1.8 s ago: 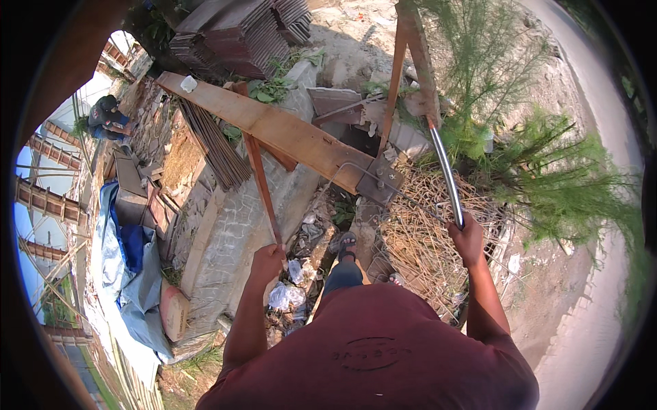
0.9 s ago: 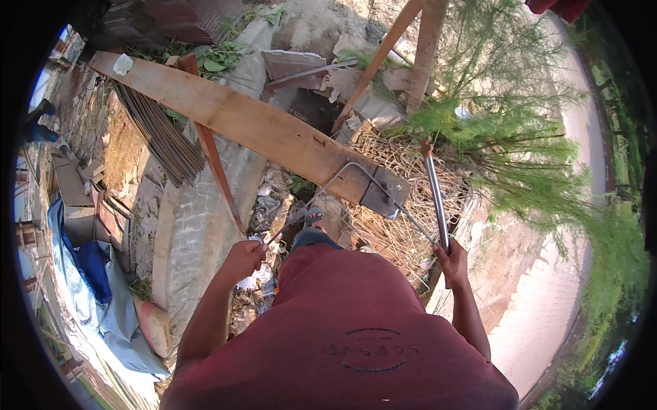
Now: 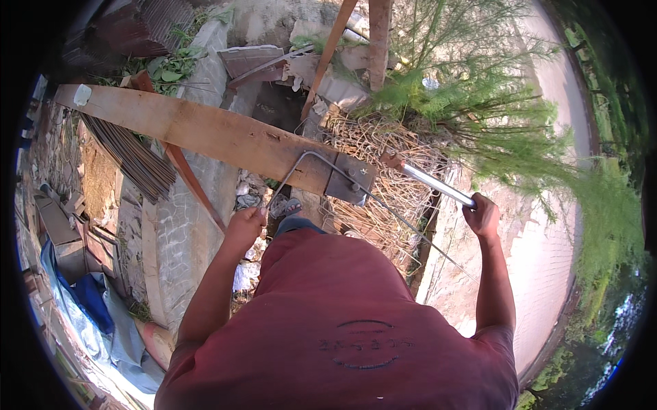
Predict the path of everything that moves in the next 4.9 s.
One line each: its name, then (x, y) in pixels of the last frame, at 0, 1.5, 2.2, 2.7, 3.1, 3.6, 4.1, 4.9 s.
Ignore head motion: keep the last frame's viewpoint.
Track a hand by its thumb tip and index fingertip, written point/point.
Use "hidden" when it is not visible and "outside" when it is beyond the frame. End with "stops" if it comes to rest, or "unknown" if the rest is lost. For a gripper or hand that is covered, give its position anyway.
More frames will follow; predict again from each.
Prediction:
bent steel rebar rod: (333, 167) (329, 161) (313, 141) (358, 229) (336, 201) (319, 150) (325, 143) (334, 172)
chrome-handled rebar bending wrench: (435, 183) (416, 156) (403, 139) (426, 180) (408, 217) (398, 221) (384, 237) (411, 229)
left hand: (264, 210)/(263, 226) (262, 204)/(260, 219) (211, 291)/(196, 287) (367, 330)/(371, 324) (289, 316)/(284, 317) (284, 326)/(279, 332) (248, 314)/(244, 320) (260, 312)/(265, 316)
right hand: (466, 206)/(472, 207) (445, 143)/(444, 139) (434, 140)/(436, 135) (448, 198)/(452, 190) (419, 232)/(432, 229) (419, 248)/(429, 247) (400, 272)/(401, 282) (431, 259)/(427, 273)

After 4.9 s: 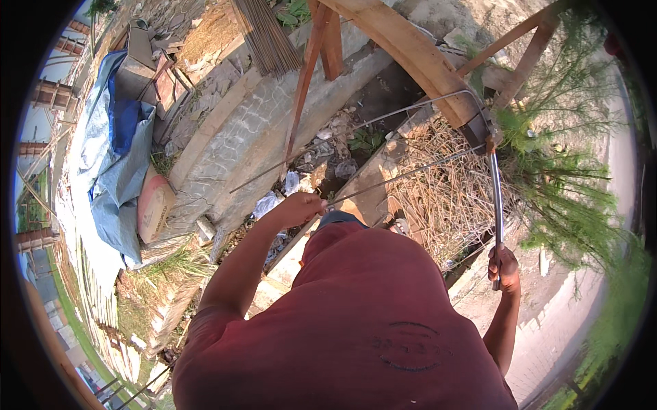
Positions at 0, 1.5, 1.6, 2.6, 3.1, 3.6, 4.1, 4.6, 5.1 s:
bent steel rebar rod: (479, 111) (482, 117) (484, 117) (570, 135) (549, 103) outside (370, 5) (376, 25) (381, 16)
chrome-handled rebar bending wrench: (498, 205) (502, 198) (506, 198) (562, 233) (600, 324) (572, 194) (547, 155) (521, 156) (512, 139)
left hand: (323, 202)/(319, 215) (258, 163)/(269, 149) (255, 162)/(266, 147) (613, 76)/(599, 62) (582, 189)/(573, 177) (536, 189)/(537, 172) (356, 13)/(350, 13) (365, 32)/(357, 28) (381, 31)/(370, 13)
right hand: (502, 241)/(491, 255) (482, 244)/(482, 251) (484, 243)/(483, 250) (525, 255)/(523, 262) (570, 302)/(574, 300) (531, 224)/(530, 229) (526, 194)/(528, 201) (502, 192)/(507, 199) (497, 173)/(502, 180)

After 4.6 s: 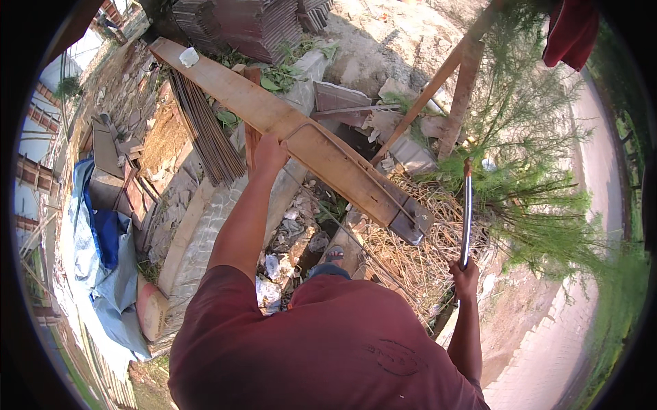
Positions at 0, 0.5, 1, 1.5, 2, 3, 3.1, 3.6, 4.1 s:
bent steel rebar rod: (296, 130) (301, 114) (292, 111) (286, 108) (346, 164) (286, 108) (286, 107) (290, 107) hidden
chrome-handled rebar bending wrench: (467, 220) (454, 207) (476, 251) (468, 231) (466, 214) (459, 229) (462, 232) (437, 282) (441, 278)
left hand: (286, 143)/(279, 139) (303, 133)/(290, 114) (295, 131)/(284, 112) (281, 131)/(280, 112) (289, 129)/(278, 111) (285, 126)/(276, 107) (286, 125)/(277, 107) (293, 126)/(283, 108) unknown
right hand: (452, 263)/(458, 268) (441, 249)/(448, 253) (501, 268)/(508, 272) (500, 212)/(508, 215) (489, 189)/(494, 189) (497, 211)/(492, 209) (495, 216)/(497, 218) (458, 313)/(458, 315) (458, 310)/(460, 312)

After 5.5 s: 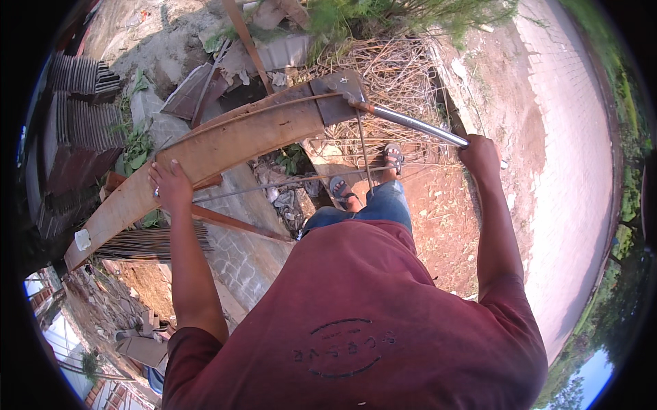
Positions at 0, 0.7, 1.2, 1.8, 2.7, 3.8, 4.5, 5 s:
bent steel rebar rod: hidden hidden (160, 153) (157, 156) (157, 175) (157, 165) (161, 164) (156, 168)
chrome-handled rebar bending wrench: (426, 128) (421, 112) (421, 117) (419, 79) (376, 101) (359, 29) (392, 55) (422, 68)
right hand: (465, 146)/(467, 145) (443, 144)/(450, 147) (461, 132)/(470, 132) (455, 64)/(456, 64) (395, 152)/(407, 158) (373, 85)/(385, 94) (414, 103)/(426, 110) (460, 53)/(465, 50)

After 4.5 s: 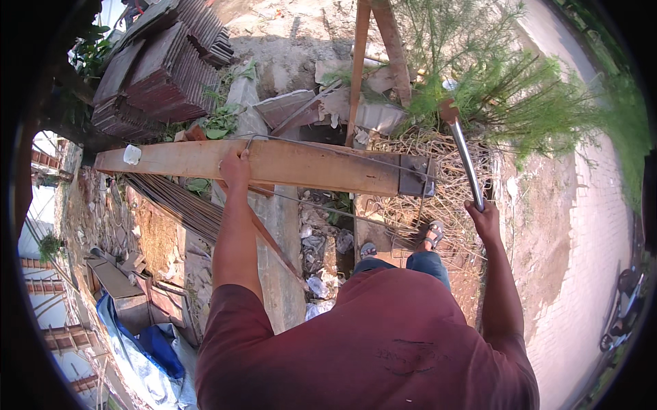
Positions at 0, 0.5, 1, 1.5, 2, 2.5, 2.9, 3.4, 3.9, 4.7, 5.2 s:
bent steel rebar rod: (247, 149) (240, 149) (237, 152) (235, 155) (233, 148) (239, 142) (237, 145) (234, 148) (235, 144) (244, 138) (250, 161)
chrome-handled rebar bending wrench: (465, 159) (483, 177) (465, 148) (463, 155) (461, 157) (458, 147) (456, 145) (457, 150) (462, 159) (467, 209) (512, 189)
left hand: (246, 152)/(239, 155) (238, 153)/(232, 158) (233, 156)/(226, 163) (232, 157)/(223, 163) (230, 154)/(220, 161) (236, 152)/(229, 155) (234, 153)/(228, 157) (231, 155)/(225, 161) (230, 153)/(224, 159) (239, 146)/(232, 151) (351, 213)/(350, 206)
right hand: (467, 203)/(473, 212) (515, 173)/(520, 171) (475, 111)/(479, 108) (478, 117)/(475, 118) (489, 123)/(484, 122) (480, 110)/(477, 112) (472, 107)/(470, 107) (473, 115)/(470, 114) (485, 130)/(484, 126) (488, 238)/(491, 242) (488, 221)/(489, 234)

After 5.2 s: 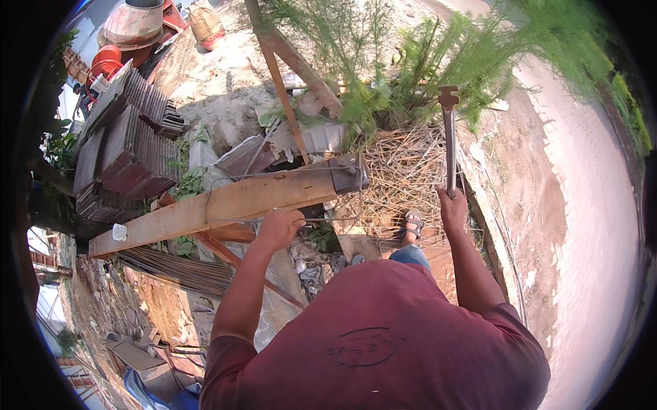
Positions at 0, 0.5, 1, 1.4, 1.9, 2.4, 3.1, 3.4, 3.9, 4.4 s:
bent steel rebar rod: (207, 205) (335, 161) (335, 169) (332, 175) (330, 183) (331, 178) stops
chrome-handled rebar bending wrench: (451, 149) (444, 172) (419, 163) (396, 155) (430, 194) (425, 190) (408, 144) (387, 131) (392, 137) (392, 137)
left hand: (303, 224)/(300, 219) (286, 201)/(288, 208) (302, 222)/(306, 230) (300, 227)/(303, 233) stops
right hand: (440, 188)/(447, 200) (448, 208)/(455, 218) (439, 195)/(451, 202) (419, 181)/(433, 183) (466, 197)/(474, 191) (450, 199)/(463, 196) (422, 121)/(423, 116) (395, 105)/(389, 107) (400, 109)/(395, 109) (407, 106)/(402, 103)

